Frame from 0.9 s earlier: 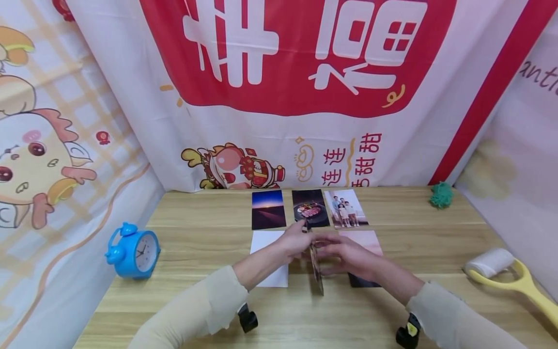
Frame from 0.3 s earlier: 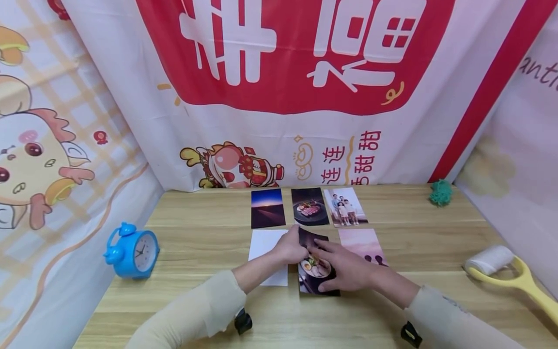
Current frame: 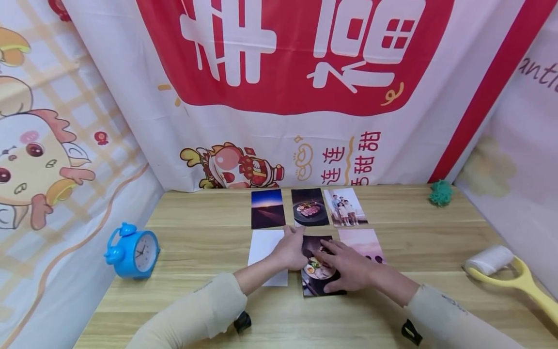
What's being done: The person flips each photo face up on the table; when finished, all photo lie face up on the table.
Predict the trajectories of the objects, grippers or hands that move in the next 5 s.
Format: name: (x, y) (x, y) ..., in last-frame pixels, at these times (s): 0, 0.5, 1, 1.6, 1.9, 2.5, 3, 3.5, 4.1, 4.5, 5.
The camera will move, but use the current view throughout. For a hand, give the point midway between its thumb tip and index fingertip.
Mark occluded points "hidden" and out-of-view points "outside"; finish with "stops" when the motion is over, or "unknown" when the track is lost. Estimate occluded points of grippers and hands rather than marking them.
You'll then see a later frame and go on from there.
left hand: (299, 241) (307, 253) (311, 262) (308, 254) (286, 244) (263, 263) unknown
right hand: (313, 268) (315, 264) (316, 261) (313, 256) (295, 251) (273, 238) (280, 238) (280, 234) (279, 234) (280, 227) (259, 238)

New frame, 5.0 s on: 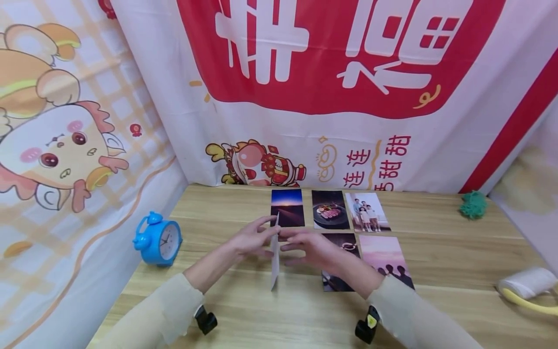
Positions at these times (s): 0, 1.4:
left hand: (274, 221) (266, 234)
right hand: (278, 236) (275, 273)

